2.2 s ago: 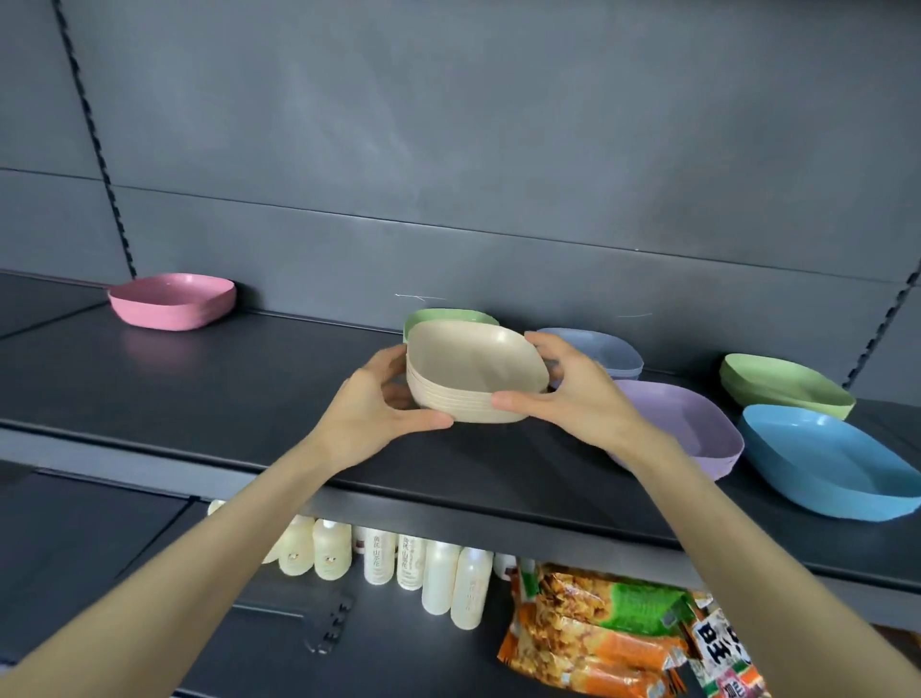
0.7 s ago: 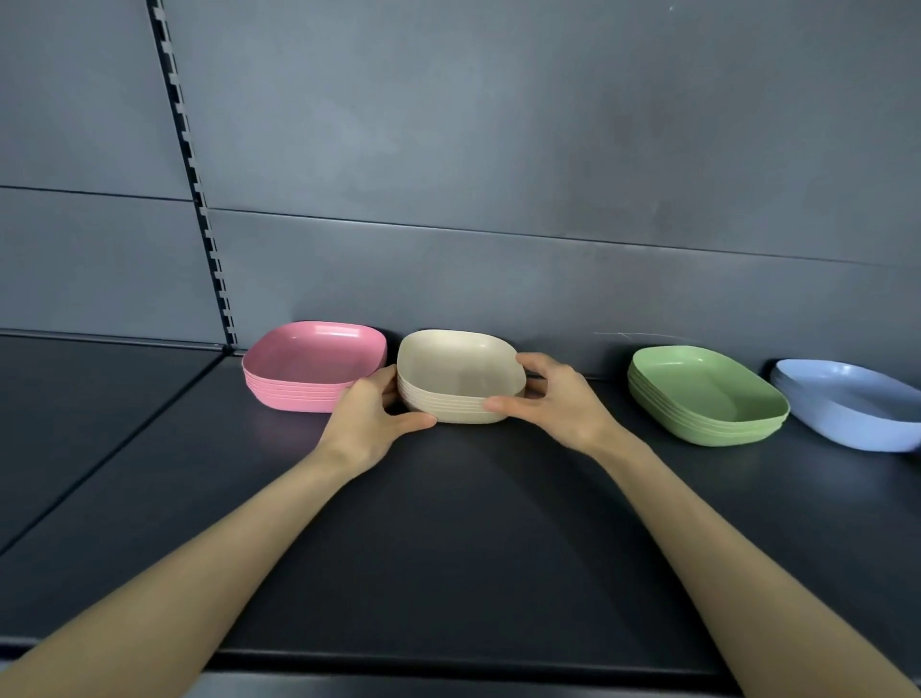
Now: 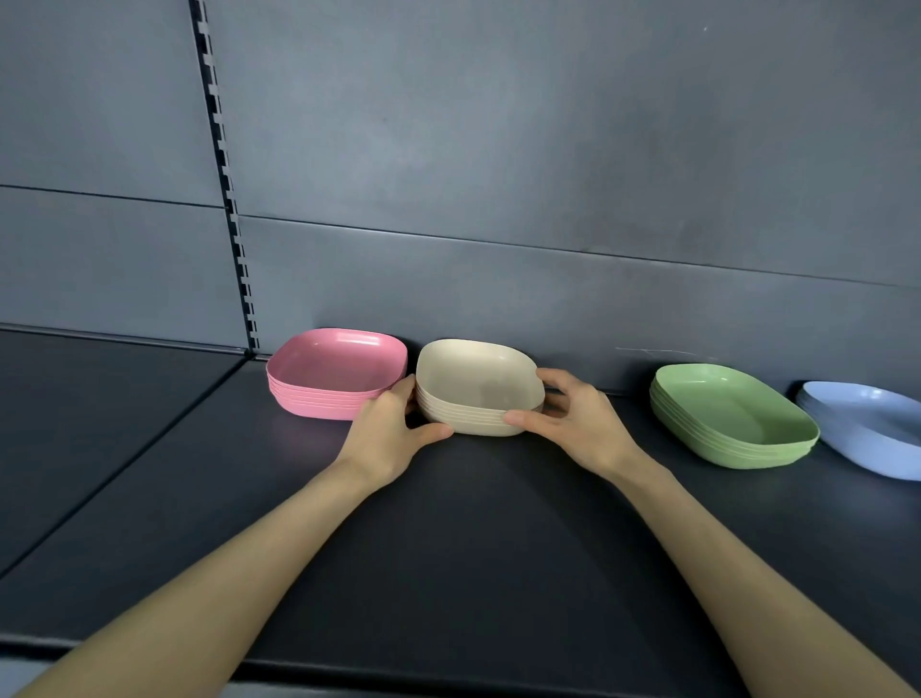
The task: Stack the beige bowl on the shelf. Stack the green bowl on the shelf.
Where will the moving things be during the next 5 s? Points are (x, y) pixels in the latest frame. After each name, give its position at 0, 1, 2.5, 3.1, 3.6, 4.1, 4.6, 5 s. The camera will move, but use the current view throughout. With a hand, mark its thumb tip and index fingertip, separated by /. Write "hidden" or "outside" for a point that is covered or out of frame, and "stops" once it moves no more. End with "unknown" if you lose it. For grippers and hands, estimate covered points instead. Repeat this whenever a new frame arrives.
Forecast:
stack of green bowls: (732, 416) (732, 416) (732, 416) (742, 417) (713, 421) (638, 415) (631, 410) (624, 405)
left hand: (449, 426)/(439, 384) (494, 372)/(486, 316) (779, 458)/(717, 379) (764, 466)/(691, 407) (740, 475)/(659, 407) (630, 463)/(591, 411) (611, 447)/(576, 408) (586, 437)/(566, 408)
right hand: (505, 415)/(522, 372) (591, 382)/(604, 331) (840, 440)/(814, 382) (801, 455)/(770, 394) (765, 452)/(742, 414) (680, 445)/(675, 405) (668, 444)/(676, 395) (670, 438)/(673, 395)

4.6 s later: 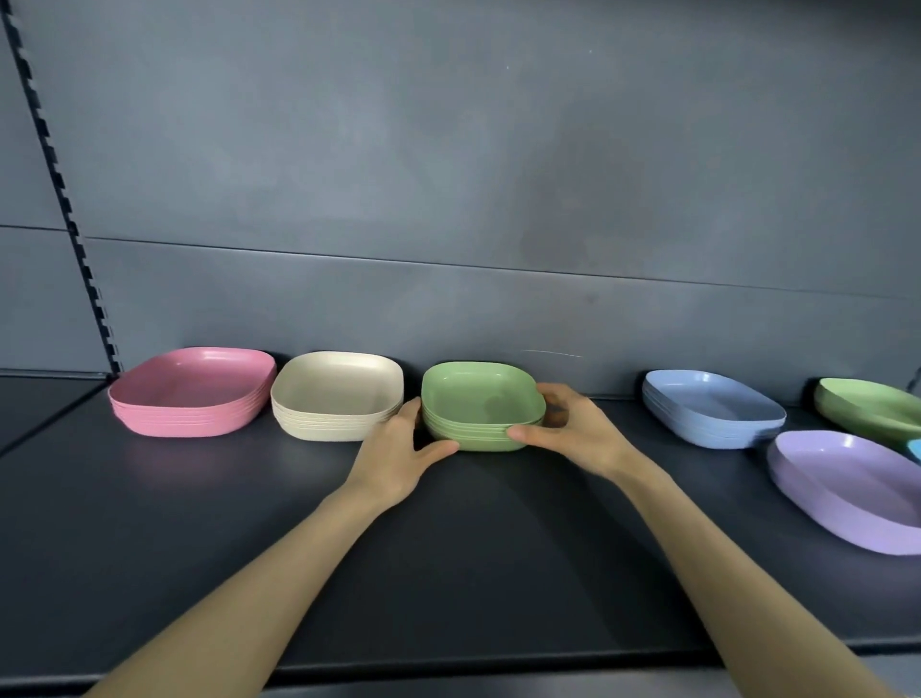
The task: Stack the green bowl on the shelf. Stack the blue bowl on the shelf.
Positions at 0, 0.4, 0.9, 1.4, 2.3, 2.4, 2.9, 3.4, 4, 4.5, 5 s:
stack of periwinkle blue bowls: (712, 409) (712, 409) (712, 409) (712, 409) (712, 409) (712, 409) (712, 409) (712, 409) (711, 407) (718, 380) (648, 394)
left hand: (457, 441)/(436, 408) (443, 434)/(428, 409) (441, 433)/(423, 413) (441, 437)/(423, 423) (684, 342)/(669, 263) (728, 340)/(712, 258) (781, 385)/(747, 306) (725, 422)/(681, 358) (715, 431)/(697, 395) (707, 404)/(702, 364) (627, 418)/(607, 379)
right hand: (506, 433)/(521, 389) (509, 428)/(516, 389) (506, 426)/(512, 388) (508, 429)/(514, 392) (764, 369)/(765, 307) (808, 361)/(807, 297) (842, 383)/(830, 328) (761, 402)/(747, 365) (752, 406)/(731, 378) (766, 388)/(737, 364) (694, 407)/(679, 374)

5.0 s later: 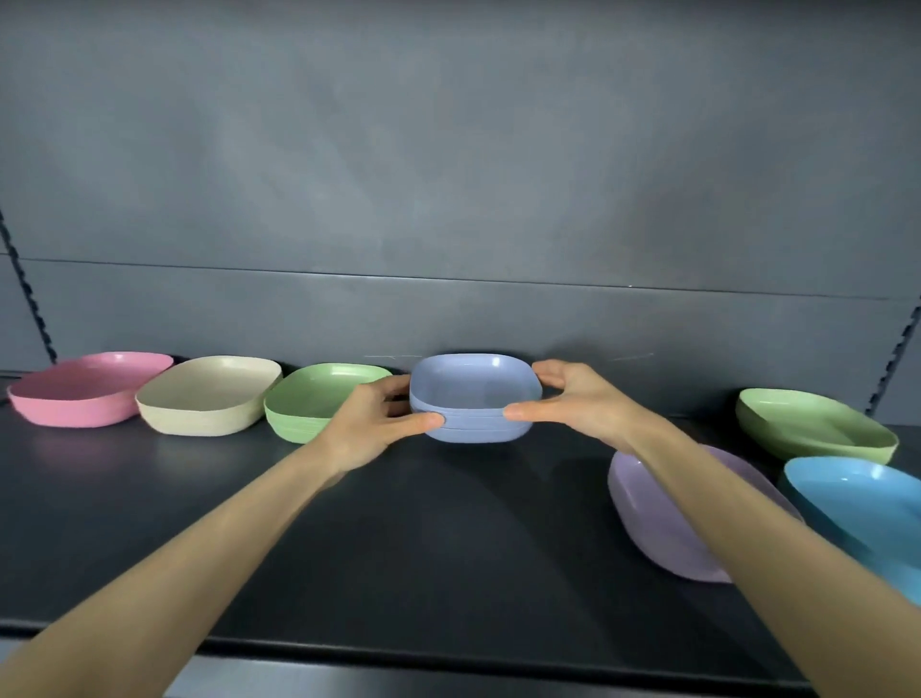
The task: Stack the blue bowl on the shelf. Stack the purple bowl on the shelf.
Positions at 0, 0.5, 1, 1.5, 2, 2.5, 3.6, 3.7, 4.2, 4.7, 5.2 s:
stack of periwinkle blue bowls: (475, 397) (450, 422) (452, 416) stops
left hand: (437, 420)/(437, 381) (414, 445)/(414, 411) (418, 438)/(417, 414) (411, 429)/(413, 412) (410, 427)/(404, 401) (404, 440)/(401, 422) (776, 439)/(741, 321) (799, 479)/(755, 357) (742, 593)/(669, 462) (707, 579)/(646, 485) (702, 573)/(652, 487)
right hand: (503, 410)/(509, 377) (466, 438)/(489, 400) (475, 436)/(492, 403) (475, 429)/(489, 396) (478, 427)/(493, 394) (477, 432)/(505, 398) (920, 443)/(908, 346) outside/(919, 386) (820, 559)/(790, 467) (775, 555)/(754, 498) (769, 543)/(754, 487)

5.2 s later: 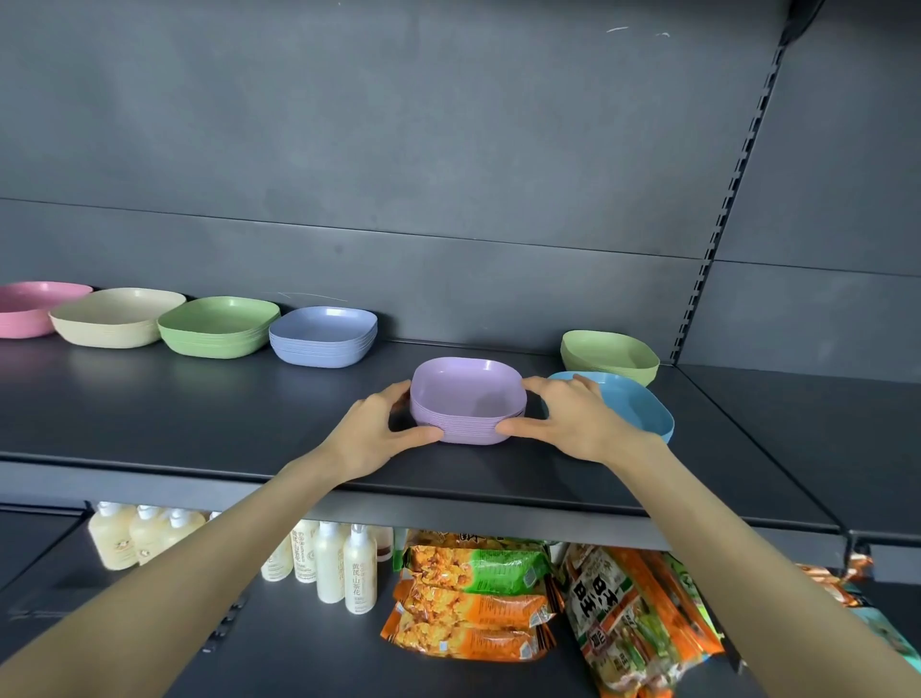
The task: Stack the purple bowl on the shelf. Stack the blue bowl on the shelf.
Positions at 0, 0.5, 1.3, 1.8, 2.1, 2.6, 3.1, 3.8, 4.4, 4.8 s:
stack of purple bowls: (468, 400) (467, 400) (425, 351) (427, 348) (426, 346) (425, 343) stops
left hand: (441, 431)/(433, 380) (440, 436)/(434, 392) (400, 374)/(400, 344) (404, 368)/(394, 351) (400, 364)/(388, 356) (395, 356)/(385, 353) (393, 360)/(388, 342) (391, 362)/(386, 346) (447, 295)/(446, 254) (565, 315)/(556, 261)
right hand: (498, 414)/(517, 385) (489, 420)/(503, 391) (435, 372)/(444, 345) (436, 367)/(451, 337) (438, 363)/(452, 335) (438, 357)/(451, 330) (438, 356)/(453, 329) (437, 354)/(451, 332) (519, 305)/(538, 275) (629, 316)/(638, 281)

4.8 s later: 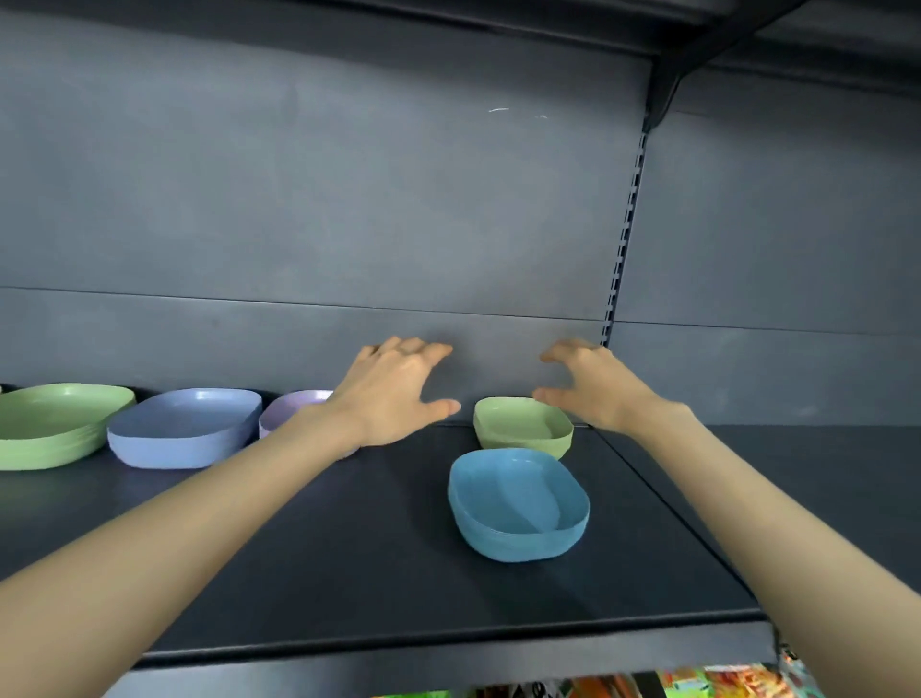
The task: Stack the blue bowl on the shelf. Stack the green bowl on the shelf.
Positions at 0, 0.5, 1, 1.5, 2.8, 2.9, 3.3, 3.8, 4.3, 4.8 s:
stack of bright blue bowls: (518, 502) (518, 502) (529, 507) (471, 472) (434, 437) (435, 436) (432, 429) stops
left hand: (462, 393)/(451, 333) (509, 487)/(466, 422) (517, 552)/(522, 486) (452, 517)/(453, 462) (419, 466)/(406, 438) (421, 467)/(402, 433) (409, 448)/(396, 421) (405, 437)/(391, 425) (403, 438)/(388, 434) (432, 426)/(423, 408)
right hand: (532, 388)/(540, 349) (567, 470)/(563, 422) (572, 554)/(549, 479) (511, 522)/(495, 460) (460, 477)/(460, 437) (459, 474)/(463, 436) (456, 459)/(468, 441) (454, 453)/(467, 435) (453, 453)/(466, 435) (495, 435)/(506, 417)

